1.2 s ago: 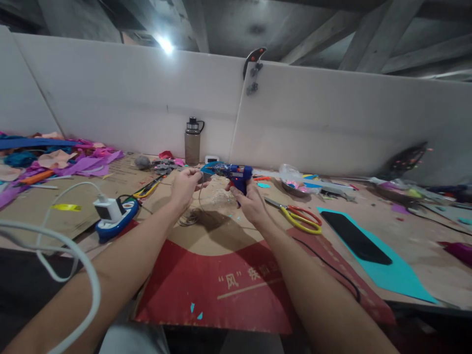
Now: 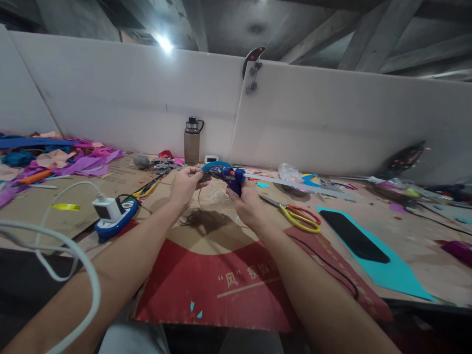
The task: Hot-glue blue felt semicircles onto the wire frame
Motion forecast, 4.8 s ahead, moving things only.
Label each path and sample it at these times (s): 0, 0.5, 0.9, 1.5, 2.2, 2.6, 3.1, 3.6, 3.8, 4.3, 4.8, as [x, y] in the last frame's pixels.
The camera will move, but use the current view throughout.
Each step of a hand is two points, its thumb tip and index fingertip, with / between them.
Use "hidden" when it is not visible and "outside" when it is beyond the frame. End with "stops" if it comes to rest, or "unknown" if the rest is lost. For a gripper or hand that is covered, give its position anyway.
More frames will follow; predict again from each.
blue hot glue gun: [234, 177] [234, 177] [234, 176] [234, 177] [235, 191] [226, 189] stops
blue felt semicircle on yarn-wrapped frame: [214, 167] [213, 165] [213, 164] [212, 163] [210, 163] [217, 169] [220, 164] [225, 167] stops
left hand: [205, 171]/[203, 172] [203, 170]/[201, 171] [202, 169]/[200, 170] [200, 169]/[198, 169] [199, 168]/[197, 169] [205, 175]/[205, 171] [207, 168]/[205, 169] [211, 169]/[209, 170] [211, 169]/[210, 170] stops
right hand: [229, 188]/[229, 182] [229, 188]/[229, 178] [231, 187]/[230, 177] [231, 187]/[231, 178] [237, 191]/[244, 198] [212, 173]/[216, 173] [216, 171]/[216, 175] [224, 174]/[224, 179] [228, 173]/[227, 177] [228, 173]/[226, 177] [225, 173]/[223, 178]

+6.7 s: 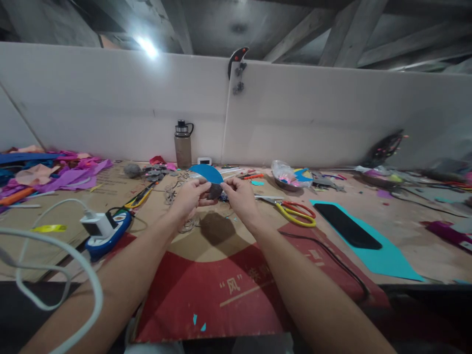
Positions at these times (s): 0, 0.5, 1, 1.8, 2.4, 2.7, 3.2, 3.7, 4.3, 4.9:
blue hot glue gun: [224, 198] [224, 198] [224, 198] [224, 198] [224, 198] [224, 198] [224, 198] [231, 186] [238, 174] [232, 177]
blue felt semicircle on yarn-wrapped frame: [208, 176] [205, 174] [185, 167] [167, 153] [150, 145] [148, 154] [159, 150] [192, 161] [195, 164] [197, 167]
long gray yarn strand: [187, 224] [186, 223] [189, 221] [188, 219] [191, 217] [235, 183] [212, 286] stops
left hand: [213, 184]/[210, 186] [207, 181]/[207, 183] [188, 172]/[188, 172] [171, 159]/[176, 159] [152, 149]/[156, 147] [154, 159]/[155, 158] [164, 158]/[165, 159] [197, 169]/[197, 170] [202, 174]/[199, 175] [205, 178]/[202, 180]
right hand: [222, 183]/[222, 188] [222, 181]/[222, 182] [213, 212]/[215, 220] unknown

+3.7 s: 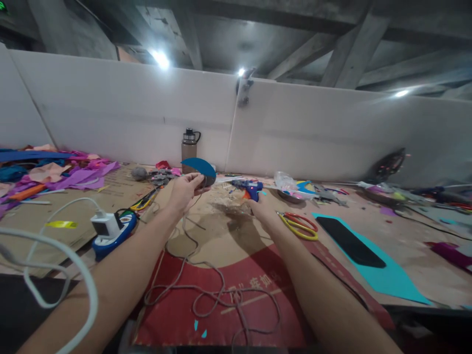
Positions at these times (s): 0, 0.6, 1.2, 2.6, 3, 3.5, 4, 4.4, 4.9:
blue hot glue gun: [242, 196] [245, 183] [240, 186] [238, 186] [239, 186] [241, 186] stops
left hand: [205, 175]/[204, 177] [209, 181]/[206, 181] [211, 184]/[208, 187] [211, 184]/[208, 187] [211, 182]/[206, 186] [208, 181]/[204, 184] [206, 180]/[204, 181] [209, 181]/[206, 184] [205, 179]/[203, 180]

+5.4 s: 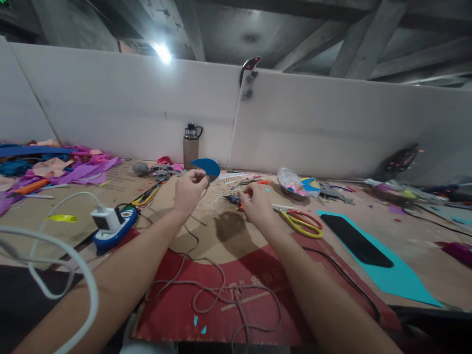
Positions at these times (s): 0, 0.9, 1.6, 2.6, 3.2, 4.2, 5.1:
blue hot glue gun: [235, 200] [235, 200] [235, 200] [235, 200] [235, 200] hidden [244, 179]
blue felt semicircle on yarn-wrapped frame: [207, 167] [212, 170] [214, 172] [230, 176] [232, 175] [209, 160] [211, 171]
left hand: [209, 178]/[208, 177] [216, 180]/[212, 179] [216, 182]/[216, 180] [227, 190]/[228, 185] [219, 181]/[216, 183] [196, 167]/[195, 168] [206, 175]/[204, 179]
right hand: [238, 192]/[242, 193] [229, 180]/[230, 184] [230, 180]/[229, 184] [225, 185]/[223, 186] [230, 184]/[228, 187] unknown

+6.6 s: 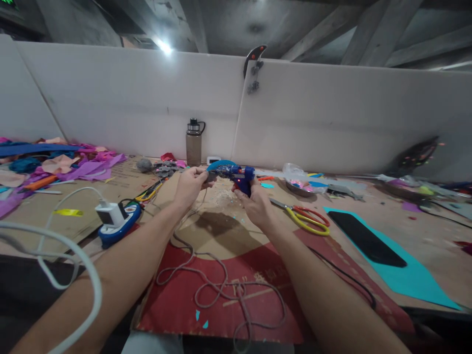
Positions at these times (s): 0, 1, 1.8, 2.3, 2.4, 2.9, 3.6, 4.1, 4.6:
blue hot glue gun: [242, 176] [244, 177] [242, 186] [230, 195] stops
blue felt semicircle on yarn-wrapped frame: [219, 166] [218, 163] [217, 161] [221, 168] [221, 164] [225, 164] [229, 168] [231, 169] [227, 173]
left hand: [211, 171]/[209, 174] [206, 168]/[204, 171] [204, 167]/[203, 170] [210, 174]/[211, 172] [208, 170]/[208, 170] [211, 172]/[210, 174] [214, 174]/[212, 176] [215, 174]/[215, 175] [222, 181]/[221, 181]
right hand: [236, 188]/[235, 178] [237, 187]/[237, 175] [240, 194]/[243, 195] [214, 180]/[218, 174] [214, 179]/[217, 174] [224, 178]/[222, 177] [231, 175]/[230, 177] [231, 176]/[230, 177] [226, 180]/[225, 183]

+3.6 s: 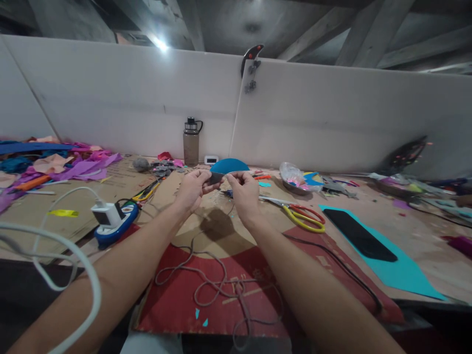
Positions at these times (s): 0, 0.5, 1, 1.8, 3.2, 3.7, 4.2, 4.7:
blue hot glue gun: [228, 194] [228, 194] [228, 194] [228, 194] [228, 194] [241, 192] [248, 168] [241, 173]
blue felt semicircle on yarn-wrapped frame: [227, 167] [229, 168] [225, 172] [211, 171] [190, 164] [193, 161] [196, 162] [200, 161]
left hand: [212, 173]/[210, 175] [213, 173]/[213, 174] [220, 180]/[220, 180] [221, 182]/[218, 184] [197, 170]/[201, 168] [201, 168]/[202, 167] [204, 169]/[200, 174] [209, 172]/[206, 175]
right hand: [229, 174]/[228, 176] [229, 175]/[228, 176] [224, 179]/[224, 182] [228, 182]/[227, 181] [231, 186]/[230, 194] [243, 200]/[244, 199] [240, 183]/[241, 174] [234, 186]/[234, 177]

